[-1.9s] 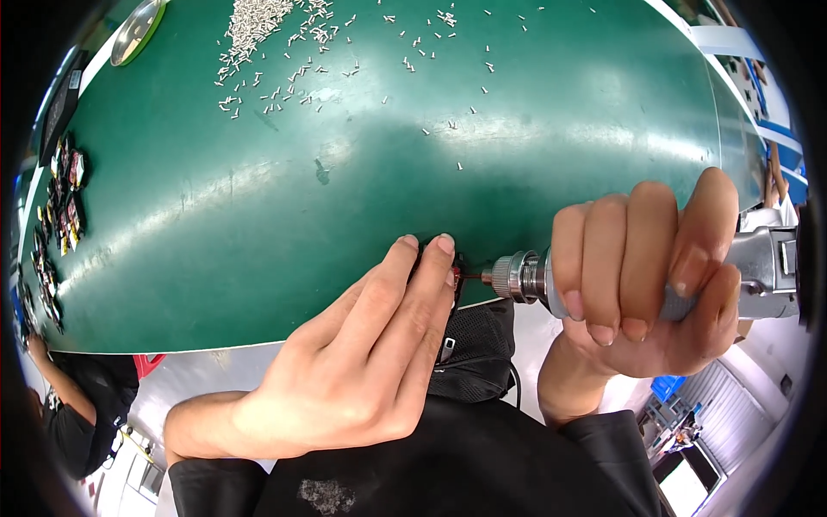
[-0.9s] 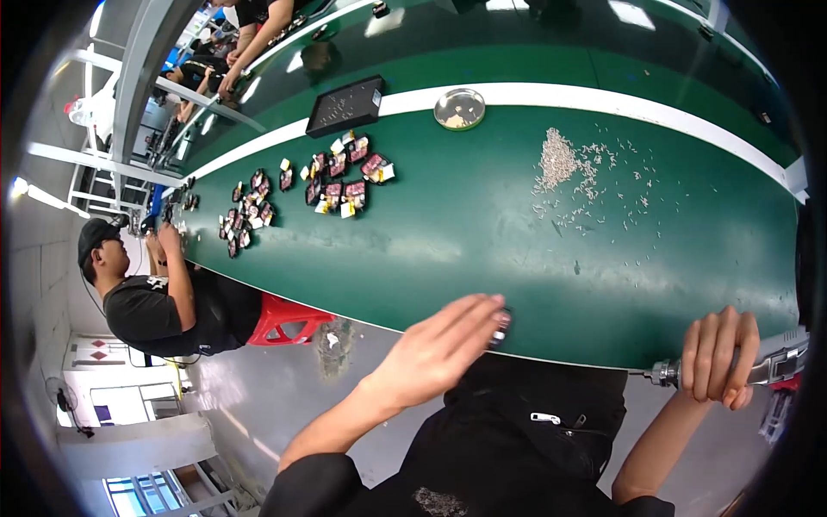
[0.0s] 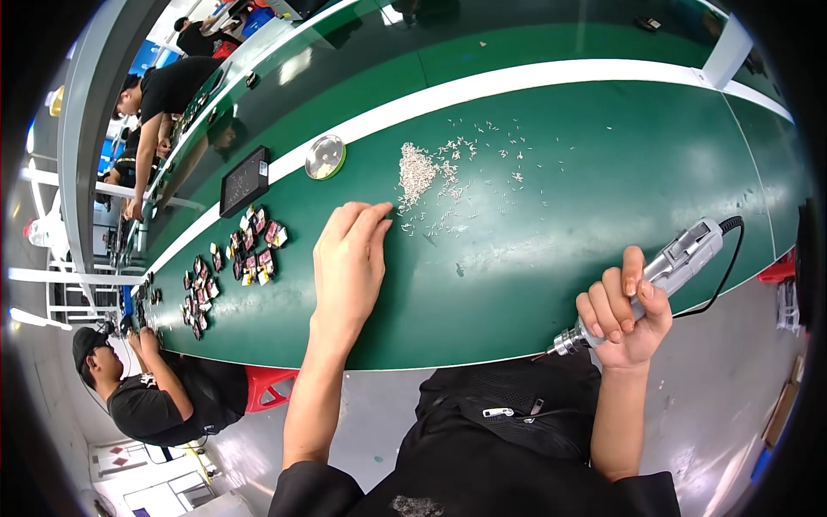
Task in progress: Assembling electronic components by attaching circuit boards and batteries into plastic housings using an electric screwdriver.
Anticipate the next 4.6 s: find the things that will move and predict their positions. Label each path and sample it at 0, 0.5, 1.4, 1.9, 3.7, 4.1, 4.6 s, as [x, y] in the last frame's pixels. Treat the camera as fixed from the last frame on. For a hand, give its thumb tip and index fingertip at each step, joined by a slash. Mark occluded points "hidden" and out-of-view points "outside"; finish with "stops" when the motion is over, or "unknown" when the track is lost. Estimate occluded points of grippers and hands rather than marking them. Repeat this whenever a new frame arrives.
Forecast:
silver electric screwdriver: [642, 290] [644, 290] [636, 359] [635, 355] [687, 277] stops
left hand: [385, 224]/[386, 209] [385, 193]/[383, 189] [502, 379]/[513, 384] [510, 376]/[519, 383] [579, 38]/[559, 21] [579, 30]/[559, 15] [576, 33]/[585, 12]
right hand: [646, 280]/[635, 291] [641, 284]/[632, 295] [724, 321]/[702, 329] [719, 315]/[702, 323] [681, 274]/[671, 276] [683, 271]/[669, 276] [678, 274]/[664, 278]

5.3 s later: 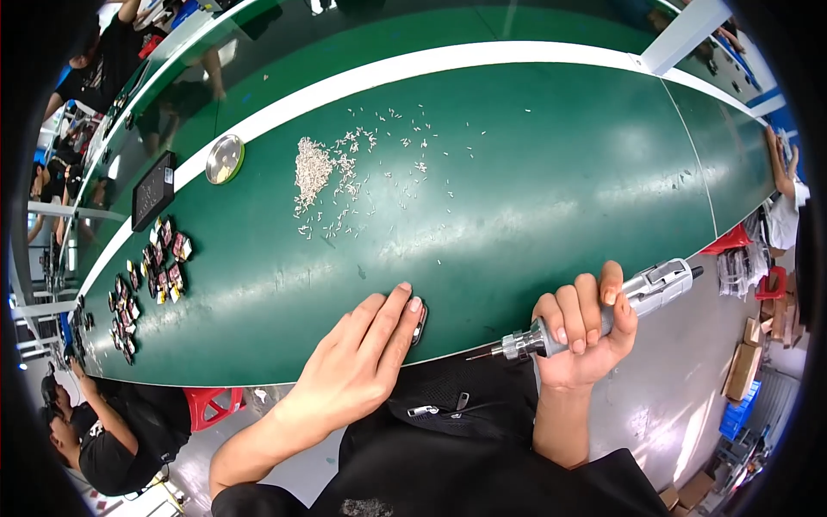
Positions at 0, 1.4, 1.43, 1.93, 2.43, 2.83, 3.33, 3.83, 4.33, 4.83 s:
silver electric screwdriver: [597, 314] [567, 362] [570, 359] [530, 319] [511, 329] [517, 337] [581, 284] [565, 282] [567, 285] [572, 275]
black housing with red circuit board: [416, 321] [435, 342] [436, 342] [434, 338] [433, 338] [420, 352] [157, 335] [131, 331] [131, 331] hidden
small silver screw: [469, 359] [466, 368] [466, 362] [429, 330] hidden hidden hidden hidden hidden hidden
left hand: [382, 345]/[410, 303] [411, 365]/[427, 333] [412, 366]/[428, 333] [411, 364]/[429, 333] [413, 374]/[426, 339] [419, 366]/[434, 334] [184, 344]/[163, 324] [276, 279]/[265, 251] [295, 225]/[293, 216] [293, 233]/[294, 220]
right hand: [625, 293]/[611, 301] [609, 359]/[587, 357] [626, 355]/[599, 352] [569, 298]/[544, 303] [471, 350]/[487, 333] [475, 387]/[485, 365] [599, 285]/[595, 282] [583, 262]/[575, 268] [583, 266]/[572, 272] [571, 269]/[559, 272]

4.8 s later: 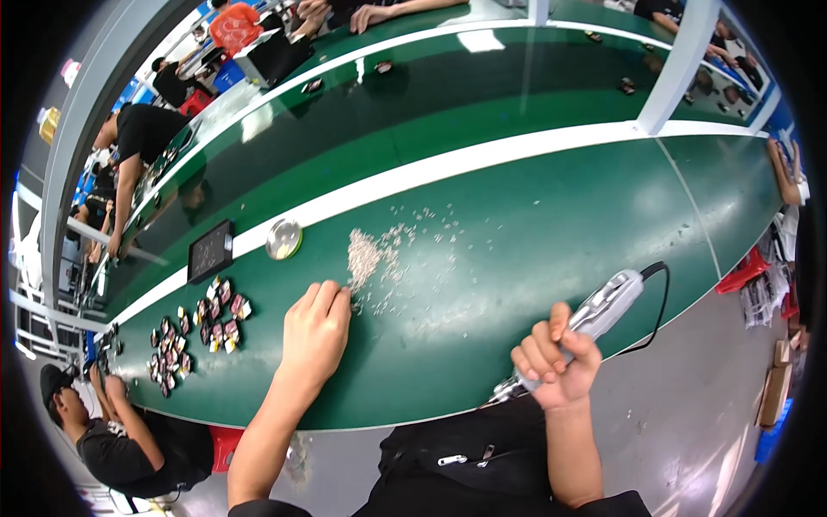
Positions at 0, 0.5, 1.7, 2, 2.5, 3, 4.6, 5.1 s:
silver electric screwdriver: [571, 336] [570, 332] [565, 338] [567, 341] [590, 355] [602, 359] [577, 347] [581, 348]
small silver screw: hidden hidden hidden [443, 353] [479, 394] [487, 399] [475, 387] [476, 386]
left hand: [344, 306]/[346, 295] [331, 321]/[332, 323] [390, 351]/[394, 353] [429, 359]/[436, 353] [463, 385]/[475, 386] [474, 394]/[482, 398] outside/[509, 486] outside/[507, 515]
right hand: [570, 332]/[561, 335] [552, 334]/[549, 343] [544, 335]/[543, 343] [566, 334]/[559, 337] [606, 335]/[597, 341] [614, 341]/[608, 344] [592, 328]/[584, 331] [591, 328]/[584, 331]

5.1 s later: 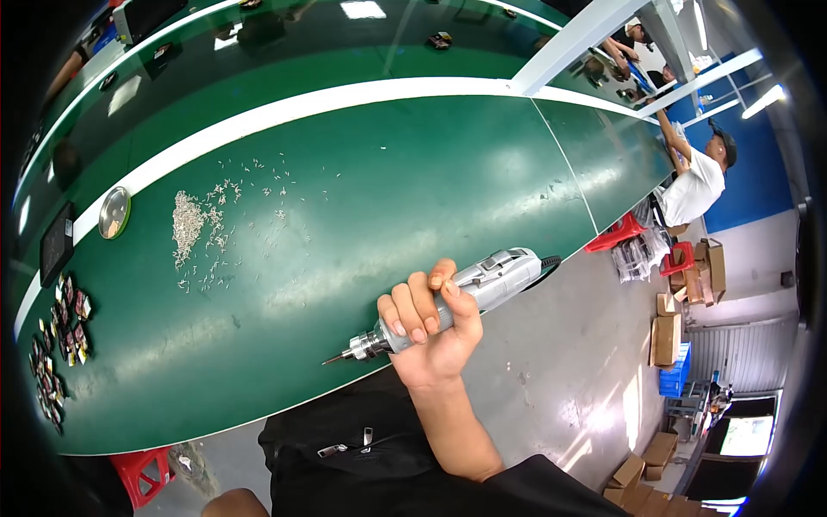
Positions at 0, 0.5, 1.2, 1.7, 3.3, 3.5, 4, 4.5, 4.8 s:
silver electric screwdriver: [442, 305] [440, 305] [440, 304] [442, 304] [445, 306] [448, 299] [463, 291] [476, 282] [475, 281]
black housing with red circuit board: [441, 40] [441, 40] [441, 40] [441, 40] [441, 40] [441, 40] [441, 40] [441, 40] outside
small silver screw: [326, 362] [326, 361] [324, 360] [326, 359] [330, 359] [333, 353] [354, 346] stops
right hand: [452, 282]/[444, 286] [452, 282]/[443, 286] [452, 282]/[443, 284] [453, 279]/[445, 283] [462, 276]/[453, 280] [467, 274]/[457, 275] [459, 290]/[451, 289] stops

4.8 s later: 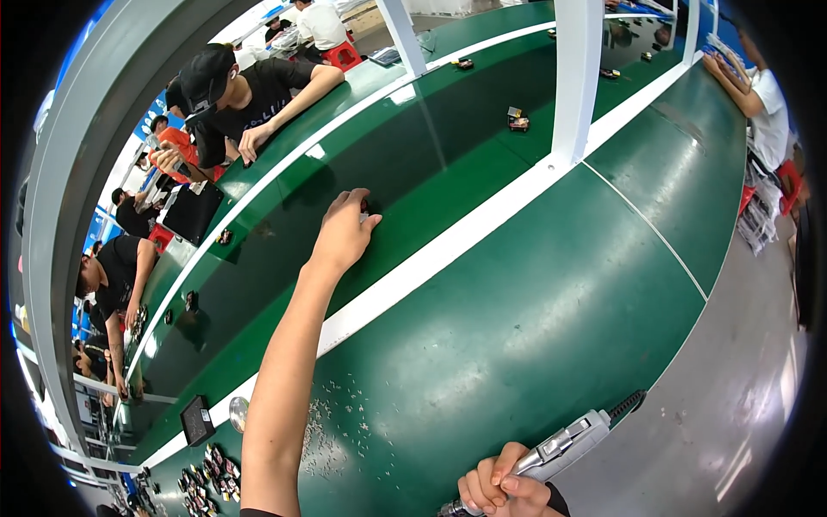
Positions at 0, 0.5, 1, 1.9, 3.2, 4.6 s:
silver electric screwdriver: [530, 467] [528, 477] [509, 477] outside outside [483, 513]
black housing with red circuit board: [363, 211] [326, 253] [376, 516] [420, 516] [449, 514] outside
left hand: [377, 217]/[366, 192] [348, 246]/[338, 219] outside/[374, 504] outside/[409, 515] outside/[412, 516] outside
right hand: [510, 479]/[499, 479] [517, 483]/[502, 481] [529, 460]/[518, 466] outside outside outside/[506, 512]

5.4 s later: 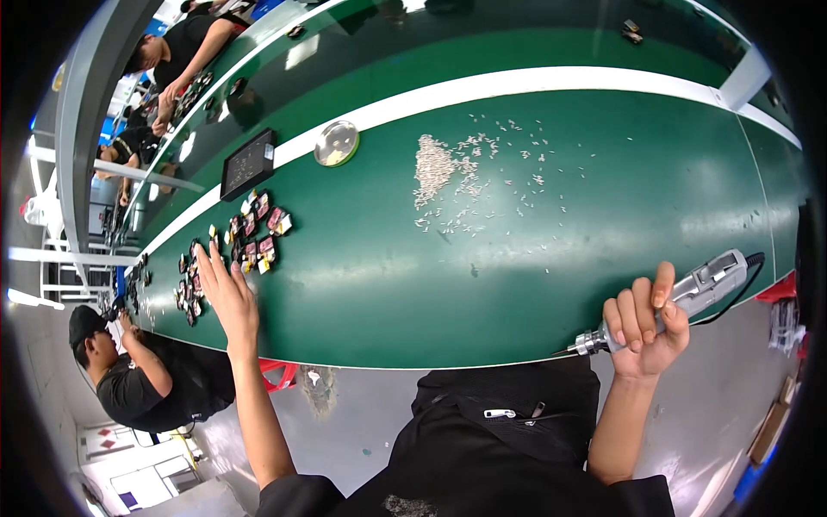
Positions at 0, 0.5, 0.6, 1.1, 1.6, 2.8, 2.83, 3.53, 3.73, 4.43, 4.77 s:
silver electric screwdriver: [662, 306] [670, 307] [668, 306] [665, 306] [669, 306] [655, 358] [656, 360] [683, 308] [680, 297] [687, 292] [684, 291]
black housing with red circuit board: [632, 31] [632, 31] [632, 31] [632, 31] [632, 31] [632, 31] [632, 31] [632, 31] [632, 31] [632, 31] outside
small silver screw: hidden hidden hidden [412, 207] [494, 323] [532, 377] [533, 378] [569, 336] [573, 329] [606, 327] [604, 325]
left hand: [237, 263]/[221, 241] [412, 228]/[414, 217] [412, 227]/[415, 218] [402, 215]/[409, 204] [485, 321]/[496, 316] [525, 369]/[526, 380] [526, 370]/[526, 379] [494, 298]/[506, 280] [523, 229]/[520, 234] [548, 41]/[538, 12] [540, 34]/[538, 6]
right hand: [669, 302]/[662, 301] [675, 303]/[666, 304] [674, 303]/[666, 305] [674, 299]/[666, 301] [680, 294]/[671, 294] [714, 342]/[703, 336] [714, 345]/[703, 337] [714, 293]/[707, 289] [685, 279]/[678, 278] [671, 298]/[670, 293] [670, 298]/[666, 295]

